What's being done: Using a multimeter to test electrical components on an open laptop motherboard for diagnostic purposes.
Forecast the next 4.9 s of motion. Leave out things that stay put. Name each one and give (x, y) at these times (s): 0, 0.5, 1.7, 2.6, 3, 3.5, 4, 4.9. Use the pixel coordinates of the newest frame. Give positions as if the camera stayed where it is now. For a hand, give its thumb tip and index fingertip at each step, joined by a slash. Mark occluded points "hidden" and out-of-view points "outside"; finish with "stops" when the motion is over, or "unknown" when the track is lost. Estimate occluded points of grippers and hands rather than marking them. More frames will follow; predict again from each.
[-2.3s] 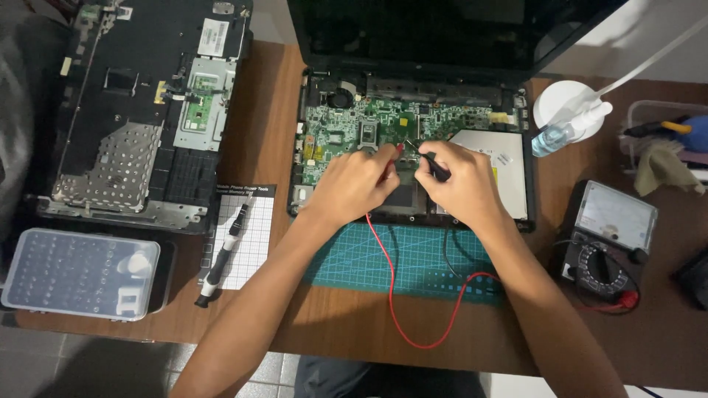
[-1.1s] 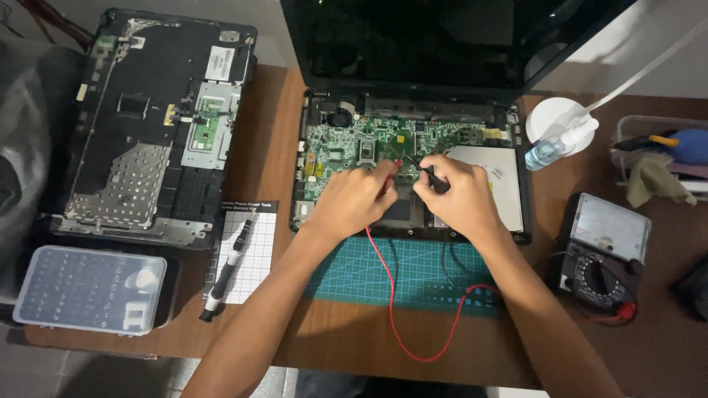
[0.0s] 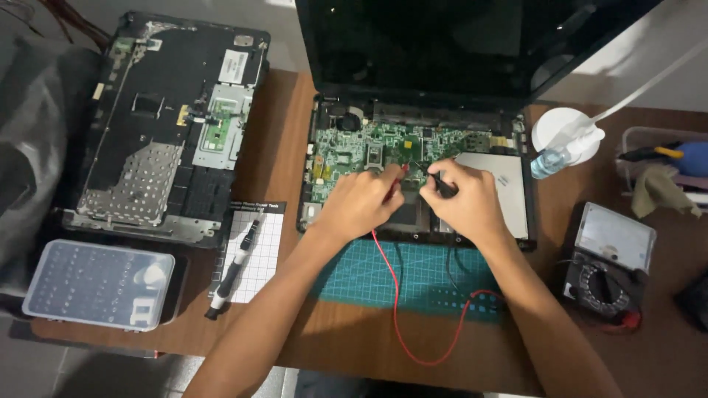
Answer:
red multimeter probe: (394, 184) (393, 183) (395, 184) (394, 185) (374, 179) (357, 164) (351, 166) (338, 160)
black multimeter probe: (442, 186) (441, 188) (438, 188) (442, 187) (452, 176) (436, 177) (423, 165) (393, 160)
left hand: (398, 193)/(398, 183) (397, 192)/(395, 182) (396, 189)/(397, 181) (396, 193)/(400, 184) (381, 185)/(384, 178) (361, 177)/(362, 167) (354, 174)/(357, 164) (337, 169)/(346, 159)
right hand: (433, 181)/(432, 177) (432, 182)/(432, 179) (430, 180)/(429, 178) (432, 180)/(430, 178) (435, 162)/(425, 156) (424, 172)/(418, 162) (405, 154)/(395, 150) (376, 150)/(373, 148)

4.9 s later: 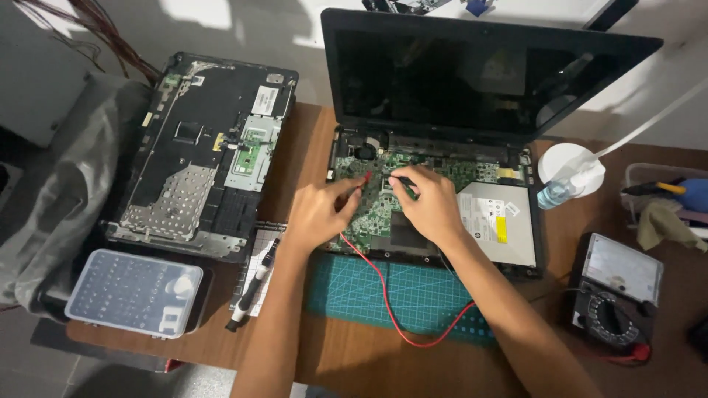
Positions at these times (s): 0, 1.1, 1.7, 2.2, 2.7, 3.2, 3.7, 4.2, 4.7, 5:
red multimeter probe: (356, 187) (357, 180) (362, 172) (358, 156) (355, 156) (356, 168) (359, 167) (357, 171) stops
black multimeter probe: (408, 188) (402, 181) (410, 172) (413, 149) (417, 162) (437, 160) (430, 159) (425, 163) stops
left hand: (356, 195)/(363, 186) (368, 188)/(366, 182) (360, 180)/(375, 165) (363, 182)/(373, 157) (358, 163)/(363, 147) (366, 165)/(374, 162) (367, 165)/(375, 163) (367, 166)/(369, 175) (372, 170)/(372, 172) (372, 171)/(371, 172)
right hand: (392, 178)/(390, 176) (397, 179)/(395, 172) (406, 171)/(394, 159) (420, 173)/(411, 137) (432, 146)/(411, 160) (426, 151)/(421, 160) (418, 156)/(415, 157) (415, 160)/(412, 162) (412, 168)/(408, 166) (410, 169)/(407, 169)

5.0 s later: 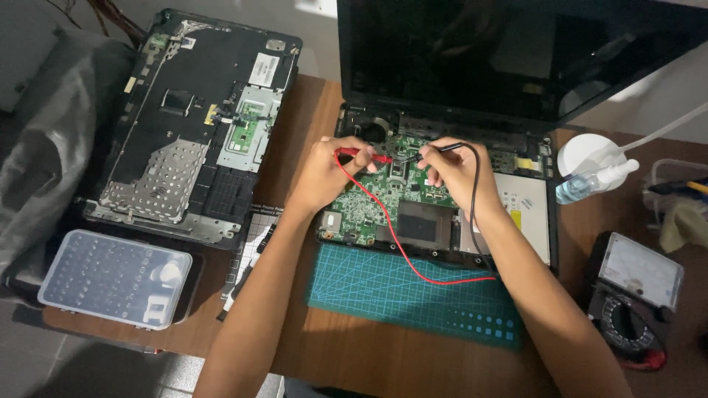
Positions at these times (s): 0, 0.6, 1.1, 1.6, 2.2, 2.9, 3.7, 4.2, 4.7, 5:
left hand: (382, 154)/(380, 155) (383, 152)/(384, 156) (383, 152)/(382, 156) (383, 152)/(382, 156) (378, 147)/(378, 154) stops

